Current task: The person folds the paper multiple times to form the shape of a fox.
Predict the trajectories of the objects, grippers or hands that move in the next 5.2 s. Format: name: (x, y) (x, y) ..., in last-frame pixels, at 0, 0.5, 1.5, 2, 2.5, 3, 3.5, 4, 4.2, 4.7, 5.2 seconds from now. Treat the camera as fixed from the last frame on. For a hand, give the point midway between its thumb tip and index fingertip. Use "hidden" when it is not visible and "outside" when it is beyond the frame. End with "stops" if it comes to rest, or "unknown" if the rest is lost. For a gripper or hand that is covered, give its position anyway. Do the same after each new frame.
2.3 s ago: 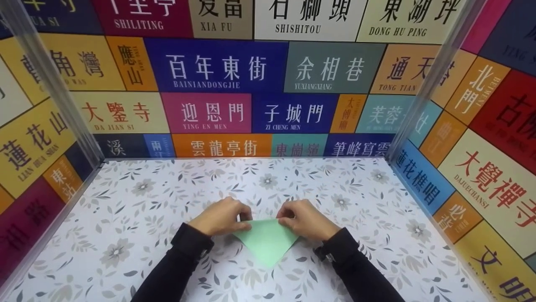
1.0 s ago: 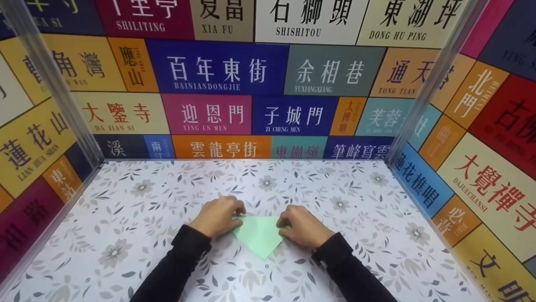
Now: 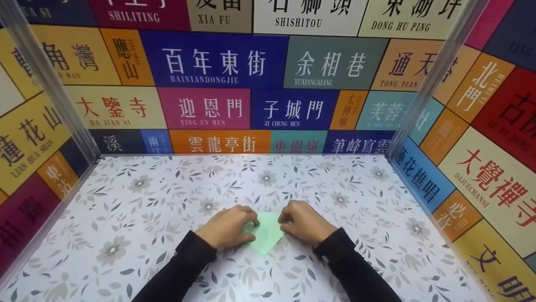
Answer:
right hand: (286, 221) (287, 220) (289, 215) (282, 226) (272, 242) (272, 248) (272, 247) stops

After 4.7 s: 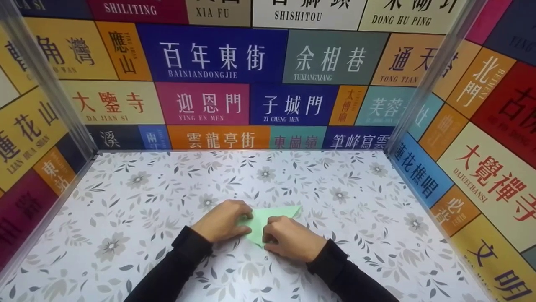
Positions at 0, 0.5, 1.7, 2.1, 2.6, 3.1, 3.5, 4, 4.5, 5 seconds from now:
right hand: (270, 241) (270, 239) (270, 235) (269, 231) (269, 225) (269, 223) (269, 219) (269, 217) (268, 212) (267, 208)

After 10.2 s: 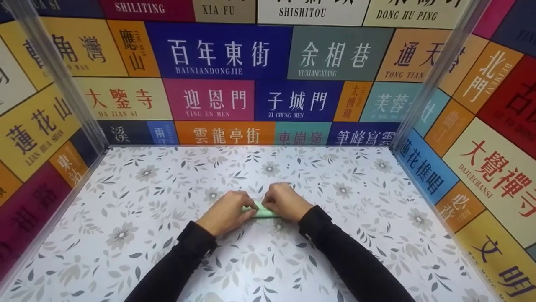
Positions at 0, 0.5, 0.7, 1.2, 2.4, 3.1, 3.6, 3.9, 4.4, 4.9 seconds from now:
left hand: (263, 207) (267, 211) (267, 212) (263, 213) (259, 215) (251, 215) (246, 216) (254, 209) (261, 213) (257, 215)

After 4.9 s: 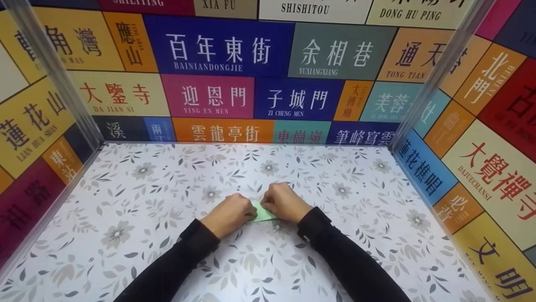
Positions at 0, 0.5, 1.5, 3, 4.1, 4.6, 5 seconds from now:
right hand: (269, 201) (272, 197) (268, 213) (276, 213) (294, 212) stops

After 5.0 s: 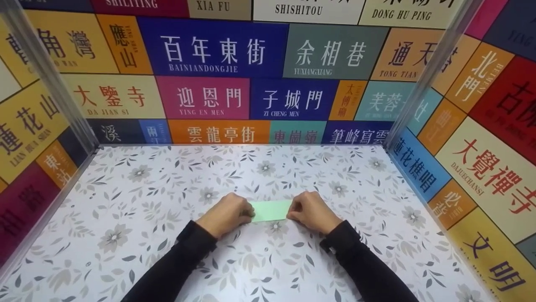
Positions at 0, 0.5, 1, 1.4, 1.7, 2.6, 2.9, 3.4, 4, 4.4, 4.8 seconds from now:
right hand: (293, 211) (294, 206) (297, 201) (296, 199) (296, 198) (297, 195) (299, 194) (295, 195) (284, 207) (280, 210) (278, 214)

